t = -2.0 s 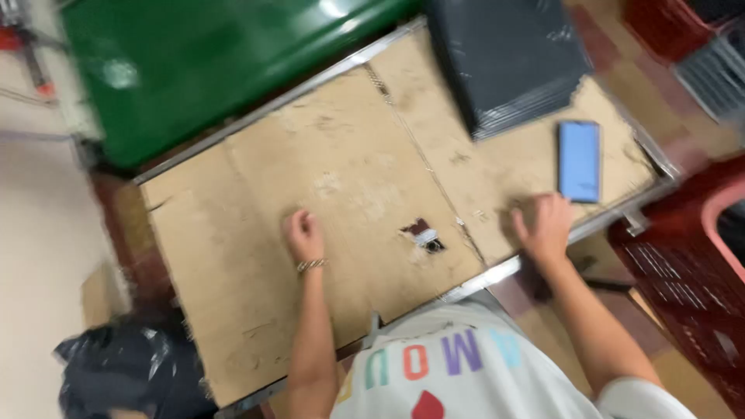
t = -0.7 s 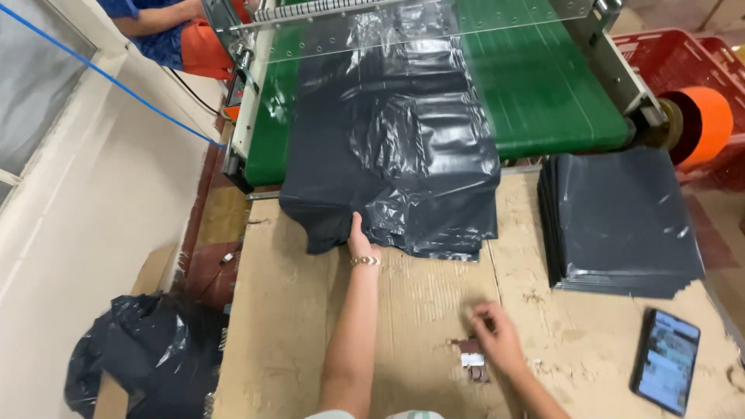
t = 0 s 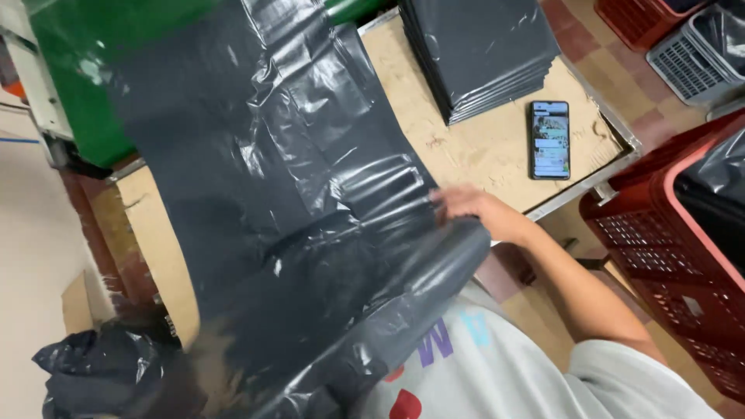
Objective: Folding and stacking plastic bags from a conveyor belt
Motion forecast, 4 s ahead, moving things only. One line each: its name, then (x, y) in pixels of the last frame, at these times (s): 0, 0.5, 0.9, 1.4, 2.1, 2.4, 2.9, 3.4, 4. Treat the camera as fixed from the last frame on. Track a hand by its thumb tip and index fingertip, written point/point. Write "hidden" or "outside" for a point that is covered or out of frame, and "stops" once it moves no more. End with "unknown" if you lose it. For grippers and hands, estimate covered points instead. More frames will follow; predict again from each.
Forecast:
black plastic bag bundle: (303, 209) (290, 161) (294, 151) (316, 186) (309, 178) (309, 178) (309, 178) (315, 187) (311, 182)
left hand: (156, 256)/(145, 241) (195, 226)/(175, 206) (242, 291)/(234, 303) (264, 337)/(251, 348) (354, 240)/(337, 226) (355, 240)/(338, 225) (356, 236)/(337, 216) (326, 198)/(311, 184) (283, 168)/(285, 162)
right hand: (446, 233)/(446, 233) (472, 169)/(482, 150) (435, 180)/(446, 159) (465, 215)/(473, 189) (553, 187)/(549, 167) (546, 180)/(541, 161) (371, 211)/(358, 199) (339, 87)/(352, 45) (334, 77)/(350, 64)

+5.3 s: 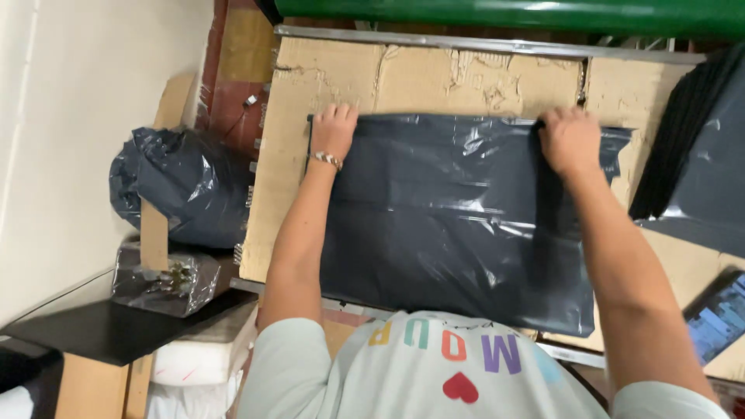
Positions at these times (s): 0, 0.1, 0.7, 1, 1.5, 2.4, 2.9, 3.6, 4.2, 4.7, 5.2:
black plastic bag bundle: (456, 215) (458, 201) (462, 217) (457, 228) (468, 220) (501, 223) (495, 229) (496, 231) outside (742, 127) outside
left hand: (357, 120)/(354, 110) (347, 103)/(346, 95) (338, 245)/(336, 240) (444, 235)/(444, 200) (369, 259)/(364, 224) (437, 195)/(427, 204) (448, 211)/(461, 190) (512, 177)/(507, 155) outside (711, 41)/(685, 36) (580, 129)/(563, 103)
right hand: (540, 131)/(546, 116) (559, 113)/(571, 105) (540, 272)/(544, 267) (430, 227)/(442, 194) (485, 241)/(494, 207) (528, 270)/(509, 274) (566, 193)/(573, 183) (533, 273)/(588, 264) outside outside (704, 286)/outside

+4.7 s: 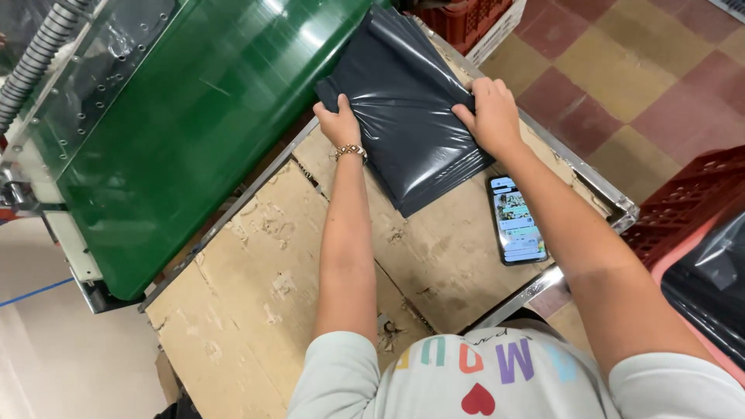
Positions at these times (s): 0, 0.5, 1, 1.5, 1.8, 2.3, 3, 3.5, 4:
left hand: (341, 96)/(330, 103) (319, 223)/(297, 219) (299, 345)/(288, 344) (299, 389)/(285, 387) (299, 392)/(287, 387) (295, 368)/(296, 373) (293, 368)/(293, 374) (293, 368)/(292, 375) (280, 318)/(279, 317)
right hand: (455, 106)/(467, 92) (497, 226)/(556, 189) (497, 213)/(555, 182) (503, 194)/(538, 183) (500, 190)/(529, 179) (389, 260)/(394, 236) (359, 283)/(357, 257) stops

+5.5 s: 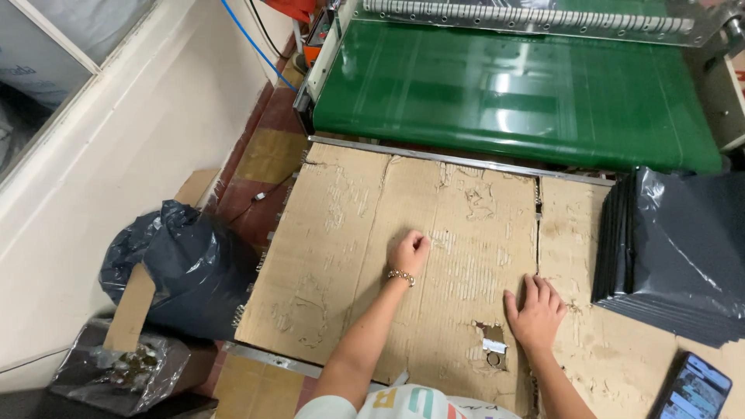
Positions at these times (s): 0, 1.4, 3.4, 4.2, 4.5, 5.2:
black plastic bag bundle: hidden (456, 104) (442, 286) (431, 184) (438, 185) (437, 234)
left hand: (426, 238)/(424, 243) (433, 164)/(432, 166) (263, 342)/(261, 310) (328, 253)/(315, 253) (327, 234)/(319, 240) (289, 302)/(290, 302)
right hand: (508, 293)/(526, 276) (522, 278)/(531, 266) (667, 391)/(670, 388) (544, 270)/(548, 280) (551, 264)/(559, 272) (559, 352)/(570, 335)

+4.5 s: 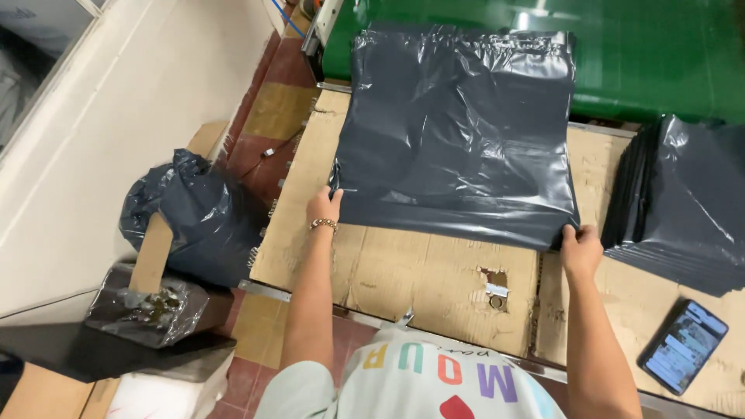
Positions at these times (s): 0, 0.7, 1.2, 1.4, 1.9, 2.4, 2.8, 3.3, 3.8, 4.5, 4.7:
black plastic bag bundle: (456, 140) (454, 190) (452, 191) (452, 191) (453, 197) (450, 218) (450, 228) (445, 229) (450, 211) (449, 220) (448, 222)
left hand: (341, 189)/(332, 194) (304, 253)/(305, 253) (424, 242)/(416, 206) (414, 198)/(404, 167) (429, 170)/(430, 152) (381, 153)/(379, 131) (327, 153)/(322, 134) (353, 128)/(356, 131) (331, 189)/(338, 194) (440, 250)/(441, 222) (400, 245)/(386, 208)
right hand: (568, 223)/(575, 231) (570, 307)/(582, 292) (473, 244)/(483, 214) (485, 209)/(501, 185) (538, 120)/(574, 121) (563, 169)/(573, 158) (582, 187)/(568, 180) (538, 152)/(541, 149) (566, 231)/(566, 231) (416, 243)/(430, 207) (476, 247)/(495, 213)

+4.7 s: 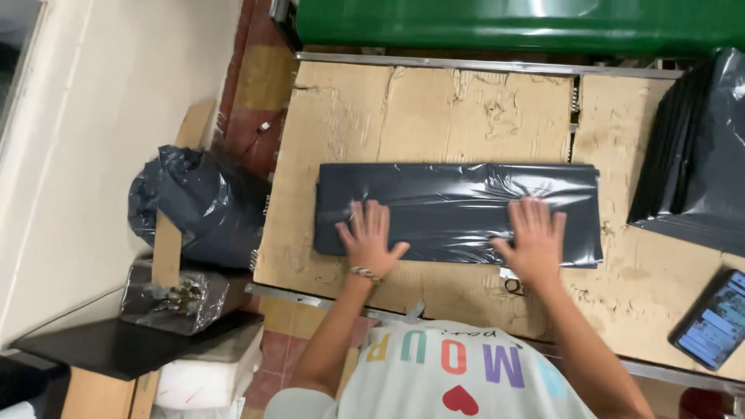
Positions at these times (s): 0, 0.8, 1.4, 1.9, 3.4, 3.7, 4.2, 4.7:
black plastic bag bundle: (458, 214) (469, 218) (502, 230) (504, 231) outside outside stops
left hand: (407, 244)/(387, 206) (389, 263)/(384, 262) (434, 220)/(423, 229) (483, 194)/(472, 176) (734, 146)/(718, 107) outside outside (583, 220)/(582, 193)
right hand: (490, 240)/(509, 201) (414, 291)/(414, 246) (525, 277)/(504, 272) (517, 301)/(524, 288) outside outside outside outside

